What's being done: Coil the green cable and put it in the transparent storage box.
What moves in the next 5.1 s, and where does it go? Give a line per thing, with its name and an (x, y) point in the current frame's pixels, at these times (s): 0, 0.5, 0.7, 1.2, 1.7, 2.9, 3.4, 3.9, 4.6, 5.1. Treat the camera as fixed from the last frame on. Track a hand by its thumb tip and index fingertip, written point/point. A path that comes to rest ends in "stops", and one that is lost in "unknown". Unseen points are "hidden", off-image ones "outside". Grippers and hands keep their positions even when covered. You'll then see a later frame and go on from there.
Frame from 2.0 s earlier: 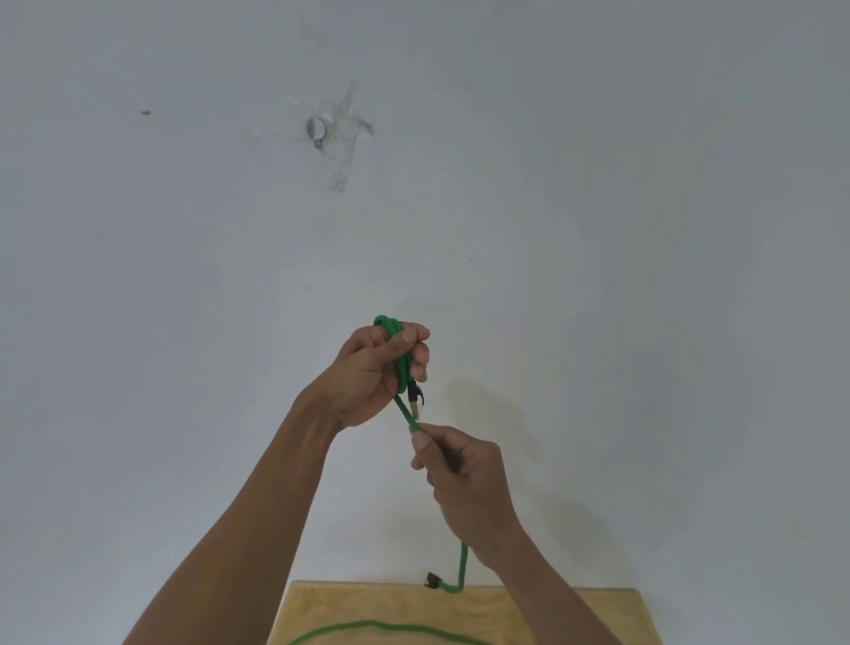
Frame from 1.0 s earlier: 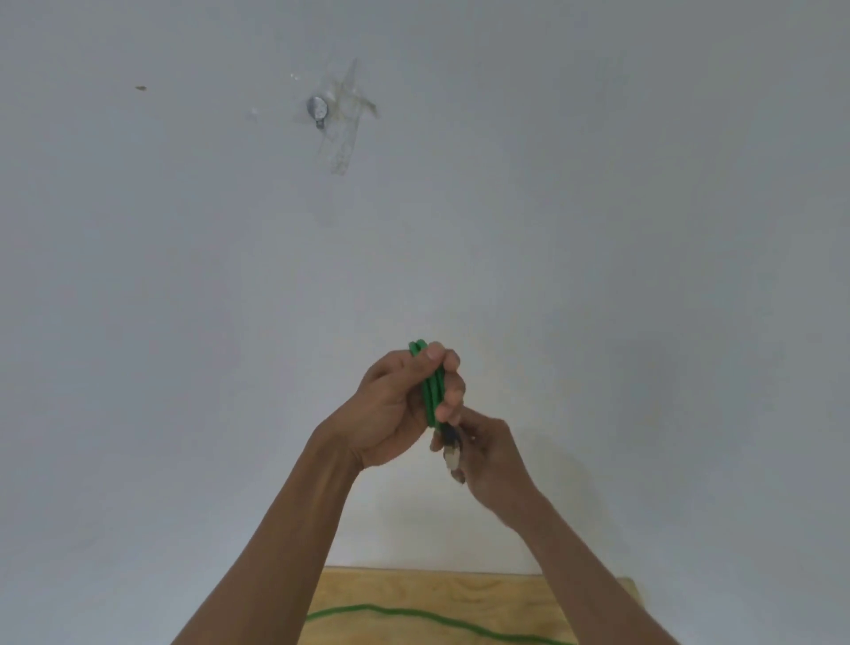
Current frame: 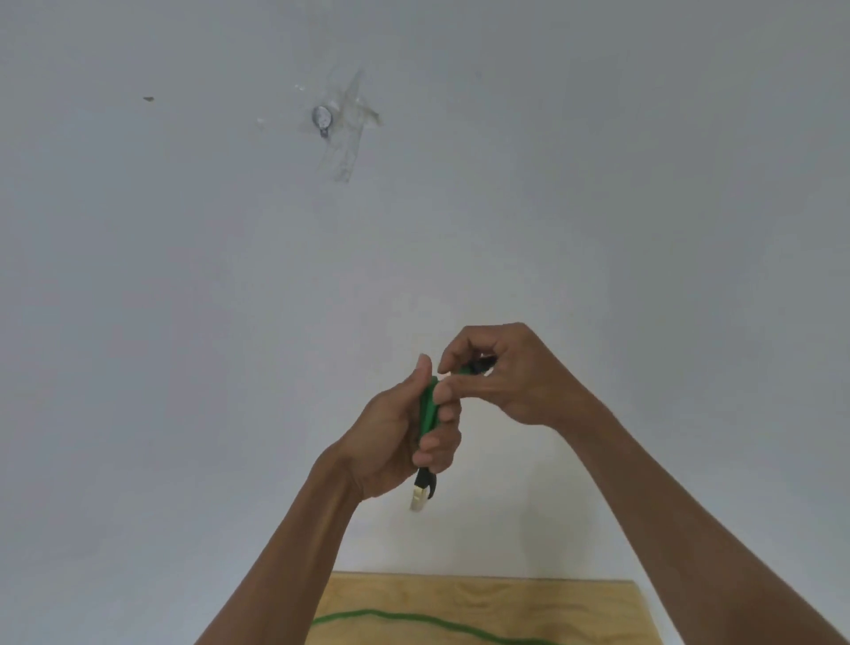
green cable with black plugs: (429, 410) (440, 414) (435, 424) (403, 393) (413, 395) (428, 474) (411, 464) (408, 508) (354, 641) outside
left hand: (429, 354)/(445, 416) (432, 340)/(417, 414) (400, 345)/(417, 417) (366, 347)/(379, 401) (385, 351)/(386, 403) (431, 406)/(403, 457) (393, 414)/(377, 466) (390, 448)/(379, 512) (328, 584)/(360, 598) outside
right hand: (433, 390)/(449, 377) (426, 373)/(438, 383) (418, 383)/(434, 388) (407, 399)/(406, 385) (403, 398)/(417, 363) (433, 411)/(449, 478) (411, 469)/(400, 459) (410, 523)/(418, 486) (365, 643)/(377, 610) outside

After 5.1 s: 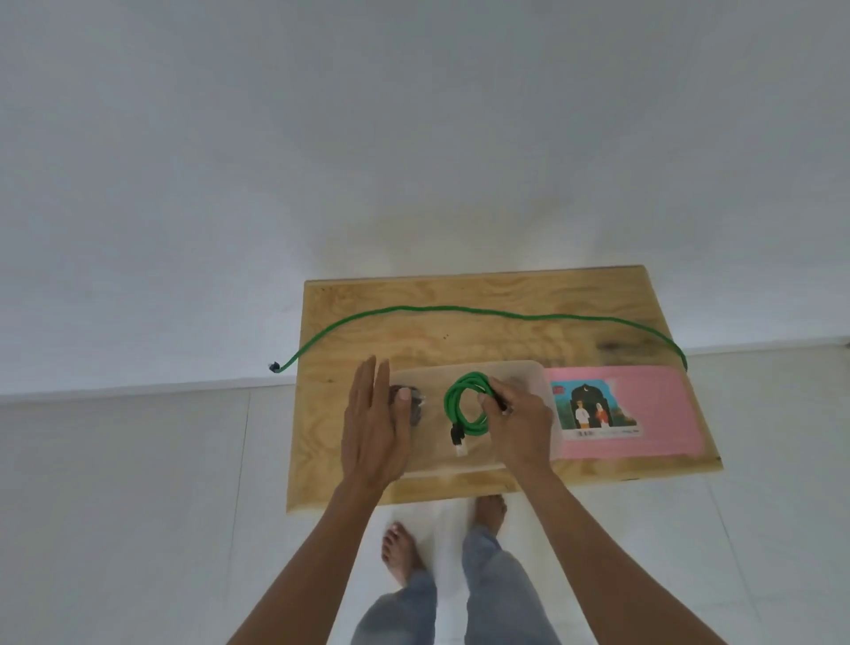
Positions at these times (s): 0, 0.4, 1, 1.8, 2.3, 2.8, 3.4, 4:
green cable with black plugs: (469, 403) (449, 408) stops
green cable with black plugs: (489, 313) (489, 313) (489, 313) (489, 313) (489, 313) (498, 291) (441, 140) outside
left hand: (400, 388)/(381, 361) (411, 406)/(385, 375) (411, 404)/(385, 375) (441, 340)/(423, 313) (429, 317)/(429, 298) (437, 295)/(442, 292) (368, 227)/(372, 241) (350, 129)/(386, 158)
right hand: (484, 396)/(487, 378) (462, 402)/(465, 385) (448, 398)/(456, 388) (515, 329)/(517, 312) (541, 316)/(536, 302) (511, 309)/(497, 286) (444, 140)/(436, 144) (488, 115)/(512, 32)

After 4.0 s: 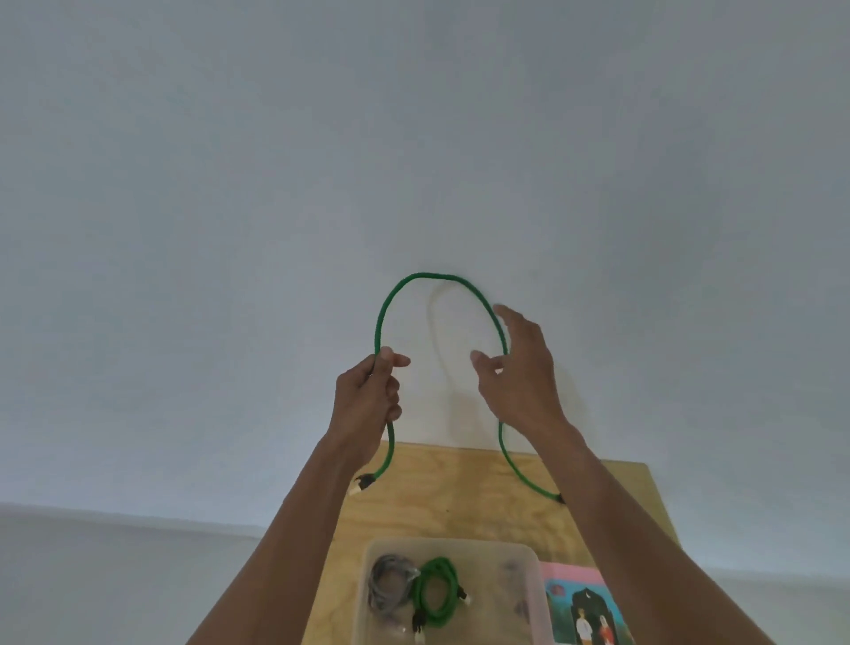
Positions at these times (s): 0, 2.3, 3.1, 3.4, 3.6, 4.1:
green cable with black plugs: (445, 277) (501, 378) (558, 244) (546, 294) (570, 294) (530, 234)
left hand: (386, 350)/(407, 367) (524, 181)/(553, 172) (544, 236)/(544, 295) (589, 244)/(617, 289) (622, 244)/(650, 265) (570, 192)/(588, 193)
right hand: (475, 349)/(492, 306) (482, 283)/(486, 308) (548, 260)/(551, 243) (568, 236)/(564, 222) (564, 266)/(559, 275) (549, 305)/(534, 298)

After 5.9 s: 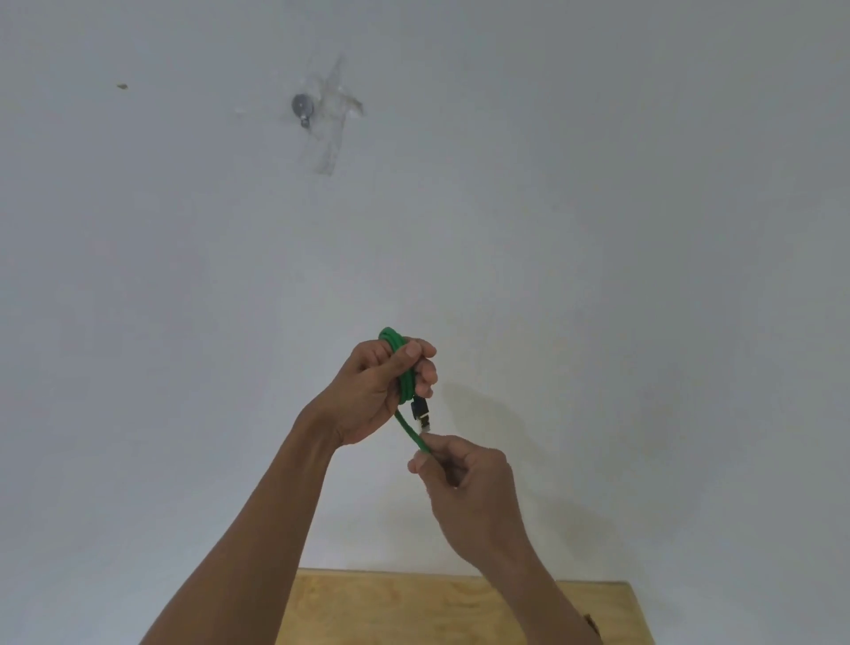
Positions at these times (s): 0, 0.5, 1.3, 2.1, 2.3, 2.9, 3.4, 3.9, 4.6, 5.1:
green cable with black plugs: (404, 379) (433, 430) (433, 391) (428, 430) (420, 421) (420, 427) (425, 430) (404, 440) (391, 428) (397, 429)
left hand: (418, 347)/(436, 361) (432, 386)/(469, 437) (436, 345)/(459, 377) (431, 373)/(456, 442) (410, 363)/(440, 440) (431, 361)/(441, 439) (413, 364)/(424, 428) (371, 383)/(370, 441) (359, 380)/(365, 425) (366, 381)/(373, 421)
right hand: (422, 454)/(412, 444) (437, 394)/(442, 376) (432, 454)/(413, 461) (440, 398)/(449, 391) (433, 396)/(444, 392) (429, 388)/(440, 396) (424, 395)/(445, 401) (421, 410)/(409, 410) (393, 410)/(401, 404) (389, 422)/(388, 420)

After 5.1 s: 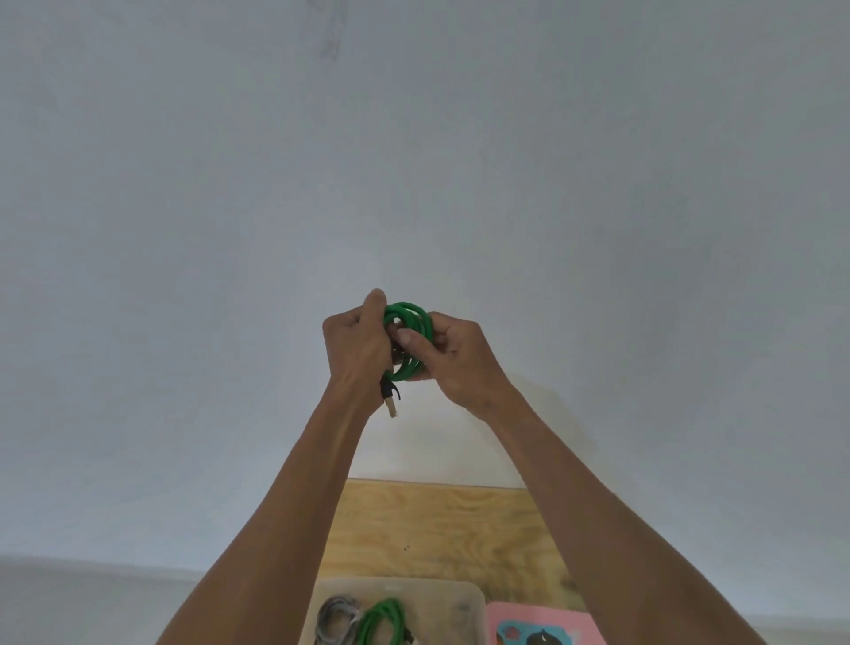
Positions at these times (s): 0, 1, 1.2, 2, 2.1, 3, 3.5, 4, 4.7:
green cable with black plugs: (408, 340) (416, 361) (419, 373) (416, 404) (409, 409) (363, 479) (450, 598) (437, 639) (433, 635)
left hand: (377, 293)/(384, 331) (398, 310)/(376, 361) (410, 321)/(385, 367) (398, 342)/(394, 403) (392, 358)/(401, 406) (333, 440)/(366, 462) (332, 573)/(332, 565) (342, 620)/(326, 583) (343, 623)/(326, 588)
right hand: (401, 333)/(399, 332) (408, 354)/(420, 378) (408, 363)/(443, 390) (418, 396)/(429, 370) (415, 401)/(425, 374) (371, 462)/(380, 440) (455, 577)/(465, 557) (445, 618)/(446, 600) (443, 619)/(453, 602)

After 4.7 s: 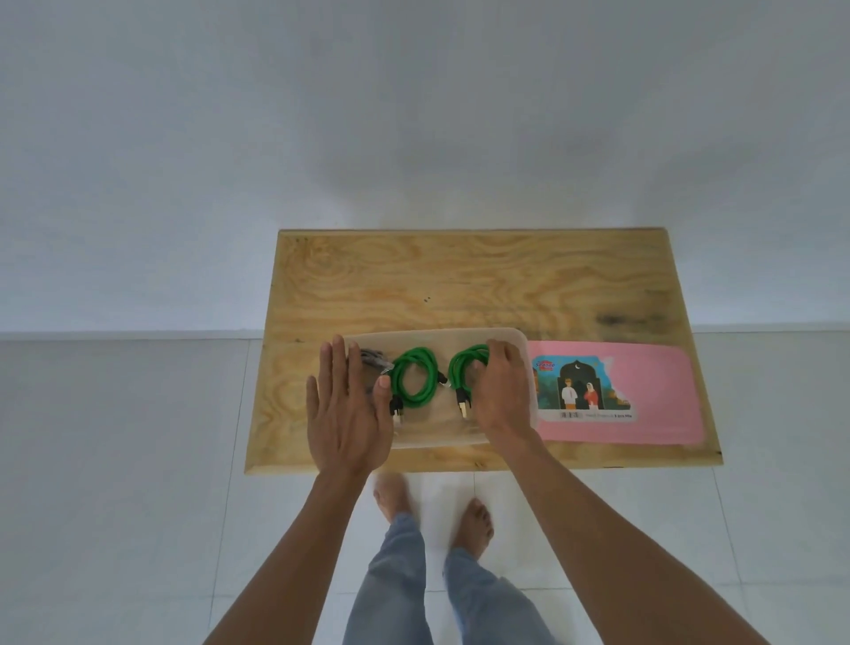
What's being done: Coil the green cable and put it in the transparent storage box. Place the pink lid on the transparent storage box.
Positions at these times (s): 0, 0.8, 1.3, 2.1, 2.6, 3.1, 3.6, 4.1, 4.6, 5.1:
pink lid with picture sticker: (614, 392) (614, 392) (614, 392) (648, 386) (669, 366) (733, 352) (456, 399) (431, 384) (423, 389) (426, 389)
left hand: (377, 376)/(347, 346) (405, 370)/(374, 335) (588, 394)/(570, 353) (589, 388)/(544, 353) (623, 371)/(565, 342) (667, 346)/(586, 304) (434, 390)/(354, 342) (423, 396)/(359, 343) (414, 407)/(349, 353) (419, 403)/(351, 343)
right hand: (481, 362)/(490, 346) (577, 363)/(585, 333) (701, 446)/(720, 420) (666, 389)/(686, 353) (683, 366)/(700, 342) (742, 347)/(772, 315) (501, 396)/(549, 353) (483, 383)/(526, 348) (479, 392)/(517, 356) (474, 396)/(508, 343)

